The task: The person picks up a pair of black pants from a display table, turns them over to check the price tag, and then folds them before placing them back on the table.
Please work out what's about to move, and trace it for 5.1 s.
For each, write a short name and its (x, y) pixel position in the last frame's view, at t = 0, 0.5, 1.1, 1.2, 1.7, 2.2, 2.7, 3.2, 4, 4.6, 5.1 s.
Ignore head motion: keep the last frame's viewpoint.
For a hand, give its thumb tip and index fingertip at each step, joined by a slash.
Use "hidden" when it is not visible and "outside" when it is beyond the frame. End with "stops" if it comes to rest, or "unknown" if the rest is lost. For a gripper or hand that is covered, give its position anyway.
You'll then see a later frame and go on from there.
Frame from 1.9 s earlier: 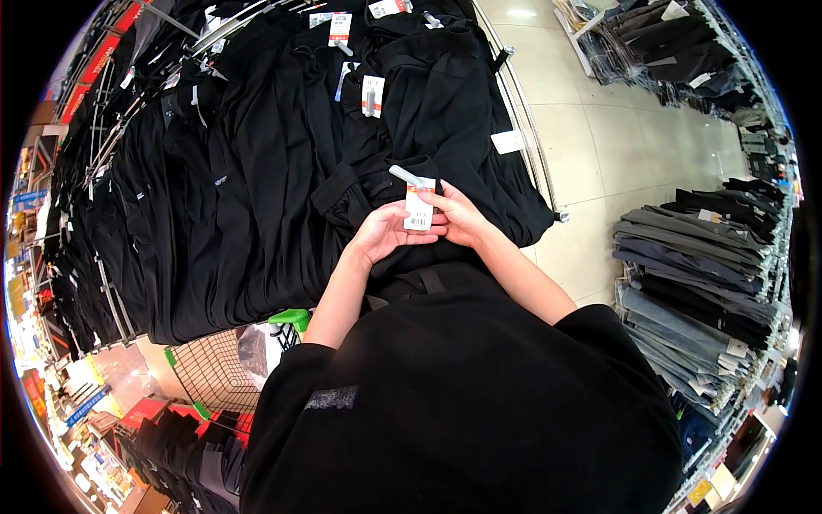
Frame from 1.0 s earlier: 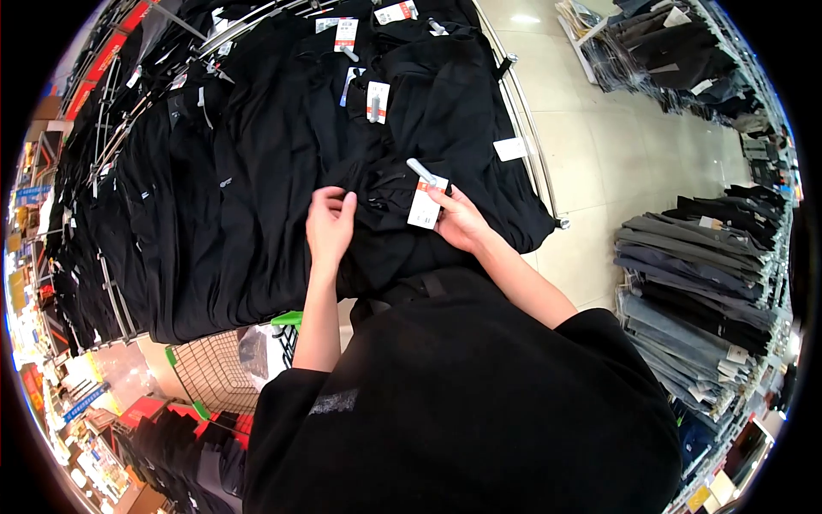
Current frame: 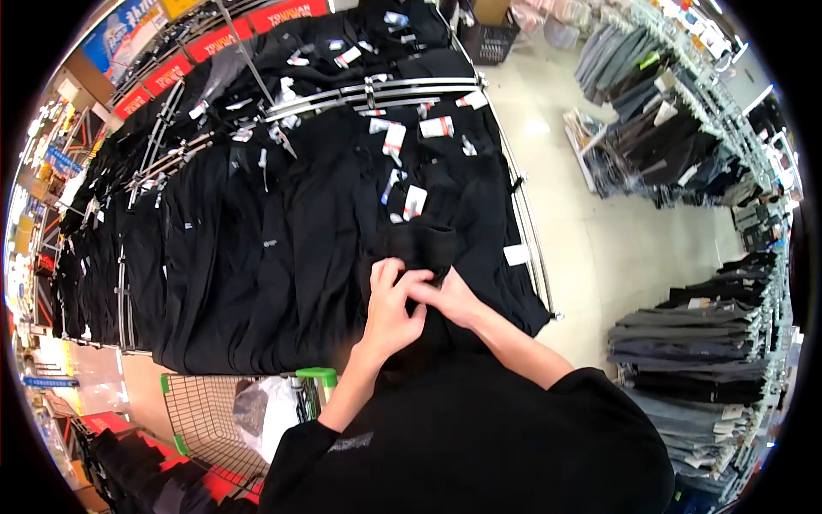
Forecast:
black pants with price tag: (419, 263) (400, 218) (389, 220) stops
left hand: (418, 300)/(424, 276) (320, 301)/(331, 286) unknown
right hand: (417, 275)/(408, 253) (387, 143)/(396, 122) unknown

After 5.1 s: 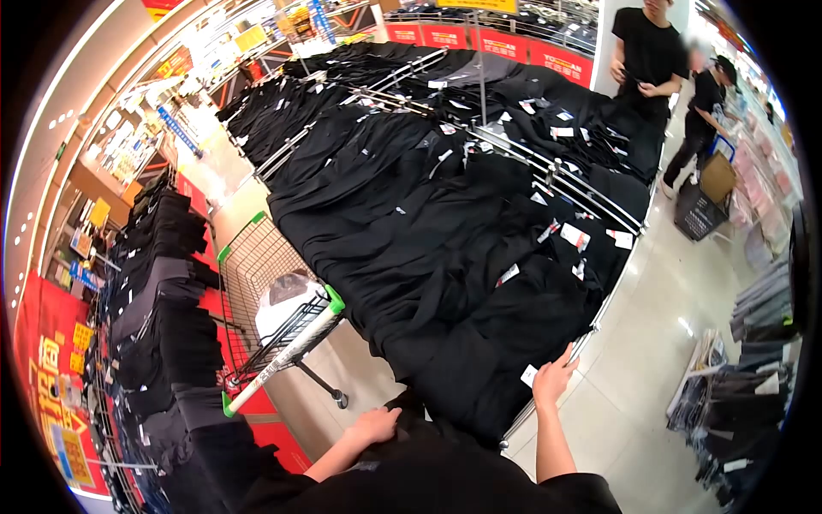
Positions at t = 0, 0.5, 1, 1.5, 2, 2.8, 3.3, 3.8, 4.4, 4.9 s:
left hand: (392, 427)/(400, 410) (411, 417)/(420, 398) (411, 416)/(421, 396) (400, 413)/(399, 401) (376, 449)/(375, 452) (411, 267)/(413, 246) (452, 280)/(456, 257) (453, 306)/(453, 290) (435, 272)/(437, 273) (465, 295)/(459, 275)
right hand: (550, 366)/(574, 344) (551, 368)/(566, 347) (549, 368)/(561, 351) (547, 369)/(559, 354) (549, 368)/(565, 353) (562, 373)/(572, 371) stops

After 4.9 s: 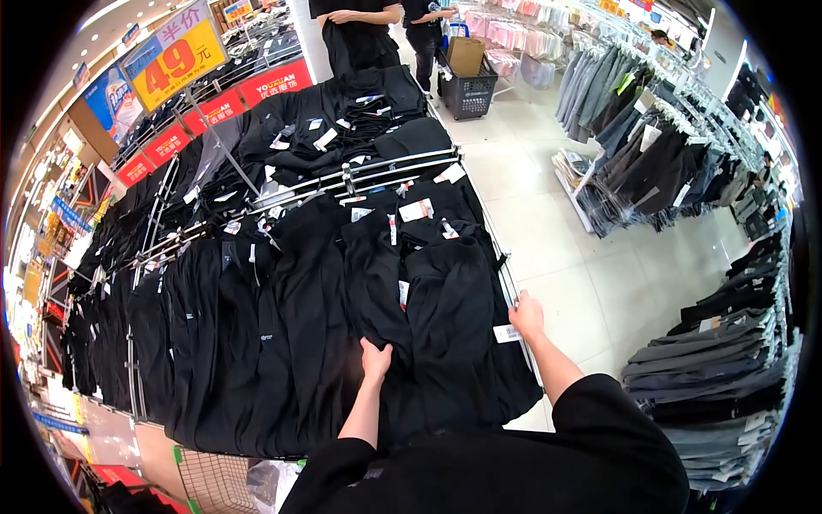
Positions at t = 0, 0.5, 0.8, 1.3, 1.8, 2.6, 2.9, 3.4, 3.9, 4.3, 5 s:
black pants with price tag: (379, 306) (384, 304) (380, 302) (377, 307) (377, 307) (380, 285) (377, 277) (374, 317) (379, 347) (381, 348) (371, 355)
left hand: (389, 345)/(365, 335) (395, 346)/(389, 331) (391, 342)/(383, 330) (146, 375)/(146, 336) (380, 293)/(352, 281) (368, 254)/(361, 227) (383, 262)/(373, 257) (415, 356)/(404, 351) (417, 392)/(411, 382) (418, 391)/(413, 373) (396, 418)/(383, 398)

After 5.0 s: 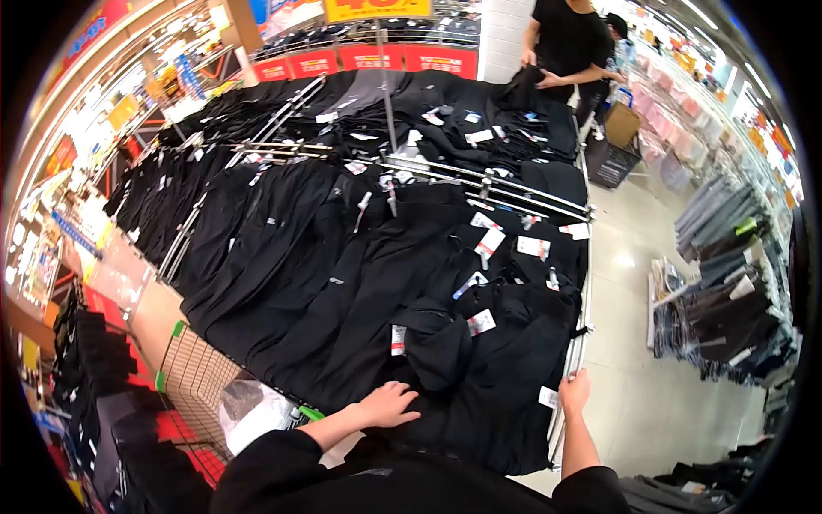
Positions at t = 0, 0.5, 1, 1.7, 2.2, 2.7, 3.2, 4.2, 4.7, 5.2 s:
black pants with price tag: (430, 353) (430, 353) (430, 353) (430, 353) (430, 353) (430, 353) (444, 356) (480, 367) (428, 353) (460, 379)
left hand: (416, 419)/(414, 395) (336, 445)/(349, 427) (342, 450)/(354, 433) (353, 452)/(375, 443) (356, 458)/(371, 452) (379, 392)/(383, 377) (452, 372)/(427, 344) (505, 276)/(520, 252) (410, 344)/(400, 323) (484, 424)/(497, 406)
right hand: (568, 379)/(574, 375) (567, 378)/(575, 374) (568, 379)/(573, 375) (567, 379)/(572, 375) (566, 378)/(572, 375) (566, 377)/(572, 374) (566, 377)/(573, 374) (565, 377)/(573, 375) (566, 379)/(573, 378) (566, 376)/(583, 360)

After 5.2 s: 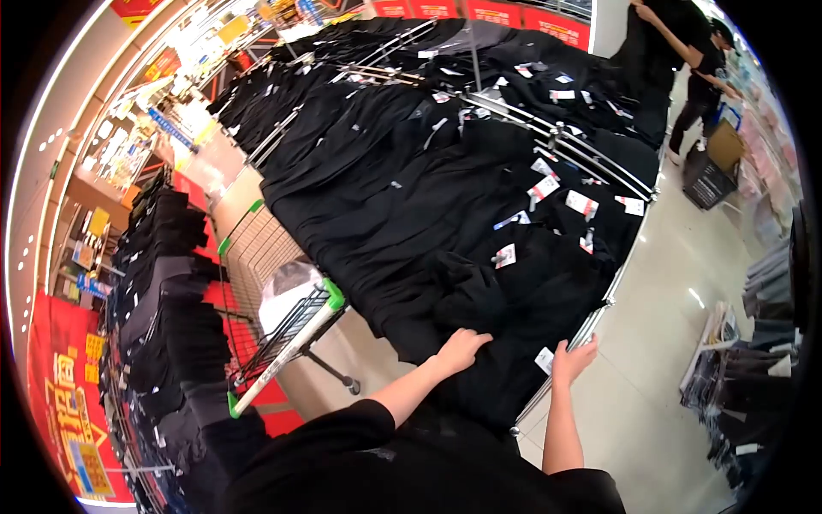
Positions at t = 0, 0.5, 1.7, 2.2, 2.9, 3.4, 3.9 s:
black pants with price tag: (465, 296) (441, 281) (436, 286) (433, 283) (444, 296) (446, 298) (451, 295)
left hand: (471, 351)/(489, 339) (450, 302)/(430, 289) (420, 290)/(431, 261) (412, 236)/(412, 238) (403, 307)/(406, 300) (406, 310)/(405, 298) (409, 313)/(415, 295)
right hand: (568, 342)/(592, 334) (563, 344)/(585, 326) (435, 320)/(464, 311) (466, 292)/(476, 279) (471, 309)/(468, 308) stops

